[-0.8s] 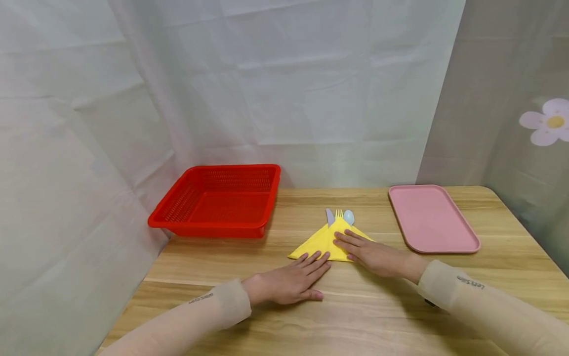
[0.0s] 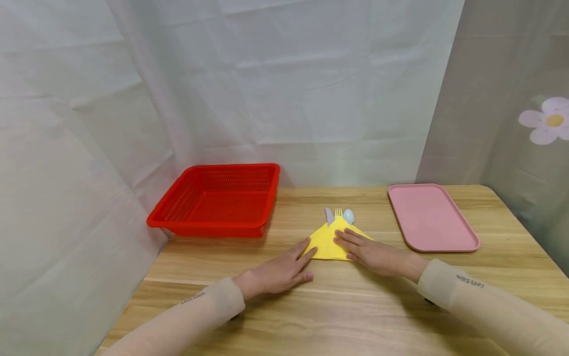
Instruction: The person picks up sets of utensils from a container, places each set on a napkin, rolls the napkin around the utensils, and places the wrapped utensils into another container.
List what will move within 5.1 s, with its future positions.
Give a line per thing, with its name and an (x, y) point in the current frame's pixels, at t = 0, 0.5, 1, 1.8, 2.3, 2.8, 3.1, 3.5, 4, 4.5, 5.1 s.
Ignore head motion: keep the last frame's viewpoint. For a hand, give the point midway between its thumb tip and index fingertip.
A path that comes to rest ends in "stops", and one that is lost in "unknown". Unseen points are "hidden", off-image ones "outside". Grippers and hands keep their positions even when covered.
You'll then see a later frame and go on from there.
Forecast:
left hand: (306, 264) (295, 251) (291, 250) (287, 253) (284, 257) (285, 254) (285, 254) (287, 254) (290, 254) (323, 276) (317, 274)

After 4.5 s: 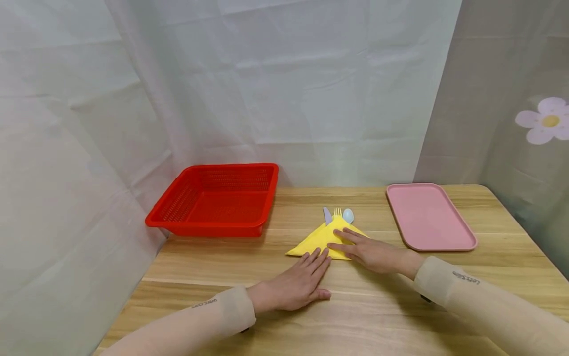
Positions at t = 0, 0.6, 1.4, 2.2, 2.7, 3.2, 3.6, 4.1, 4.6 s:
yellow paper napkin: (333, 240) (333, 240) (332, 241) (336, 242) (339, 242) (345, 243) stops
left hand: (321, 275) (315, 273) (296, 273) (324, 253) (329, 242) (334, 240) (339, 241) (340, 242) unknown

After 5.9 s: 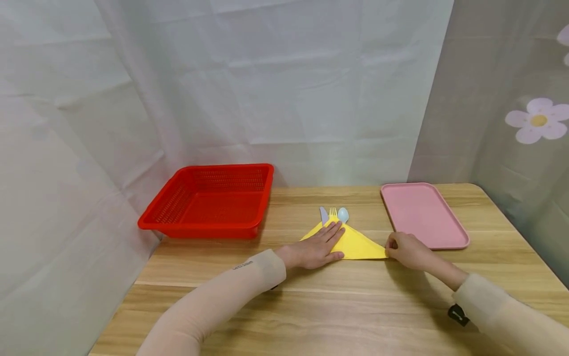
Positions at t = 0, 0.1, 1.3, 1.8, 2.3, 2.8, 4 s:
right hand: (378, 253) (377, 251) (366, 246) (350, 250) (342, 254) (338, 254) (332, 250)

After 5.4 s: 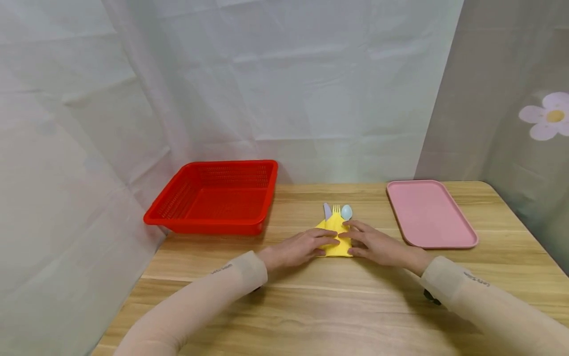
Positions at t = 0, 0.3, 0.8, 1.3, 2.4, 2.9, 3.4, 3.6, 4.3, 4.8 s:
left hand: (323, 251) (324, 249) (324, 250) (324, 249) (319, 253) (312, 256) (302, 255) (300, 253) (288, 243) (277, 251)
right hand: (335, 244) (345, 236) (353, 241) (354, 255) (327, 237) stops

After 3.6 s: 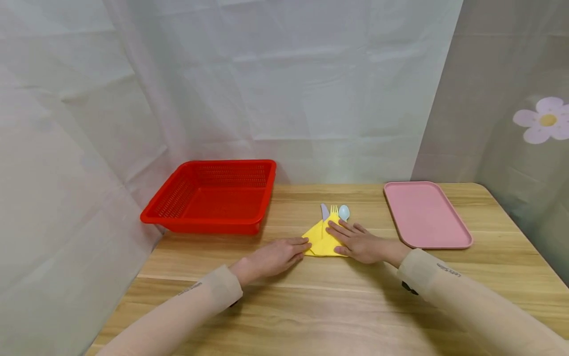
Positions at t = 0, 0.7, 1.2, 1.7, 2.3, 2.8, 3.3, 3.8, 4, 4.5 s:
left hand: (298, 252) (285, 243) (275, 250) (277, 249) (279, 250) (279, 253) stops

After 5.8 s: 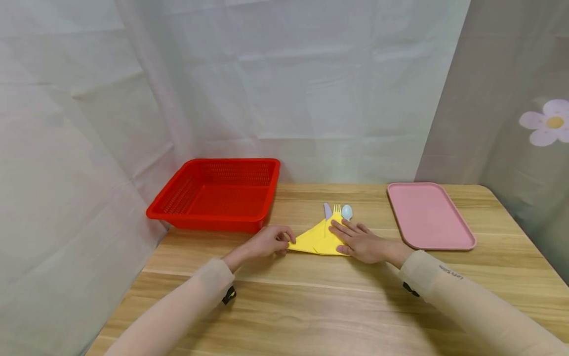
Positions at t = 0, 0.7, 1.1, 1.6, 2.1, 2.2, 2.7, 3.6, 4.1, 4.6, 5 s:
yellow paper napkin: (326, 238) (326, 238) (326, 238) (328, 238) (334, 239) (335, 239) (338, 239) stops
left hand: (280, 246) (287, 239) (291, 237) (294, 240) (313, 237) (317, 236) (332, 235) (329, 249) stops

